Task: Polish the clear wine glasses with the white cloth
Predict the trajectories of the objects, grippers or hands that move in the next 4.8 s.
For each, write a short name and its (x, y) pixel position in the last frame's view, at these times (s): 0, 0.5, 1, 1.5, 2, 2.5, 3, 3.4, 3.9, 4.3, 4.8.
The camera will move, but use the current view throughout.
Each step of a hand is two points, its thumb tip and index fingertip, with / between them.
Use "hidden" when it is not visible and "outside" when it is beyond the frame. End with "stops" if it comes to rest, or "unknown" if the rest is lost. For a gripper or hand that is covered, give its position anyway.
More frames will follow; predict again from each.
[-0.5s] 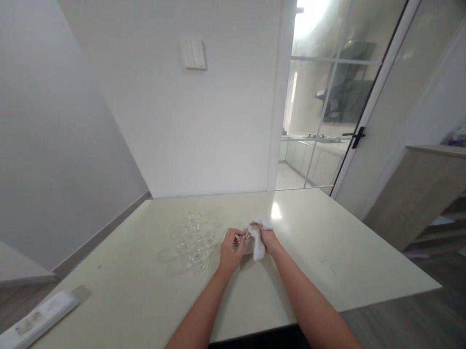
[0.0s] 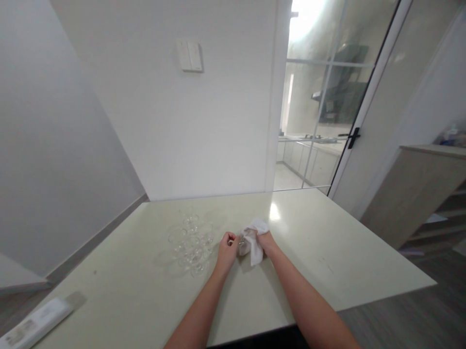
white cloth: (256, 238) (255, 239) (256, 238) (255, 247) (255, 249) (254, 251) (254, 243) (254, 248) (254, 241) (252, 232) (258, 224)
clear wine glass: (244, 242) (243, 243) (247, 238) (247, 240) (247, 242) (247, 244) (246, 238) (247, 242) (245, 239) (243, 232) (245, 229)
left hand: (240, 236)/(236, 241) (234, 235)/(234, 241) (241, 237)/(238, 236) (236, 236)/(232, 237) (235, 234)/(232, 239) (234, 234)/(231, 240) (234, 233)/(233, 240) (235, 234)/(232, 243) (230, 231)/(232, 239) (236, 231)/(234, 239) (230, 228)/(232, 241)
right hand: (252, 228)/(249, 226) (251, 231)/(247, 228) (258, 222)/(254, 225) (250, 235)/(246, 235) (247, 243)/(244, 236) (248, 246)/(246, 237) (250, 236)/(249, 232) (251, 244)/(249, 237) (252, 238)/(253, 232) (251, 226)/(251, 224) (268, 215)/(262, 215)

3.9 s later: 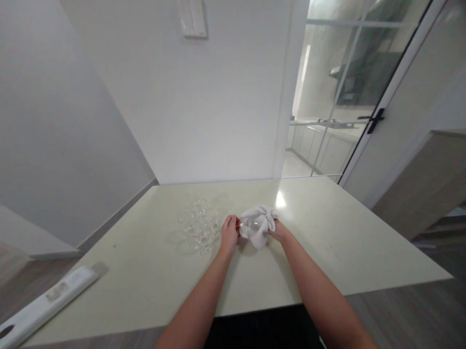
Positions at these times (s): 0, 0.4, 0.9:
white cloth: (260, 226) (258, 217) (264, 209)
clear wine glass: (251, 224) (249, 217) (252, 214)
right hand: (258, 223)/(259, 218) (257, 212)/(257, 210) (275, 202)/(269, 201)

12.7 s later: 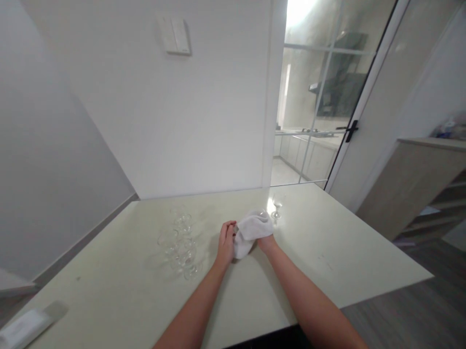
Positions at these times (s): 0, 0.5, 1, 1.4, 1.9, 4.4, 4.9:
left hand: (231, 226)/(237, 224) (237, 226)/(235, 228) (234, 226)/(232, 226) (224, 223)/(227, 226) (225, 224)/(228, 228) (242, 230)/(236, 231) (242, 231)/(237, 230)
right hand: (255, 219)/(254, 218) (258, 220)/(256, 219) (251, 221)/(250, 222) (252, 222)/(251, 225) (243, 233)/(243, 232) unknown

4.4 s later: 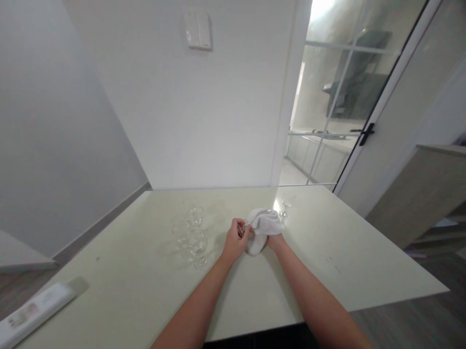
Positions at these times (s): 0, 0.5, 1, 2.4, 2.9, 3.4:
white cloth: hidden (262, 230) hidden (253, 244) (255, 243) (257, 243)
left hand: (250, 226)/(244, 226) (250, 227)/(245, 225) (243, 224)/(242, 228) (248, 225)/(245, 216) stops

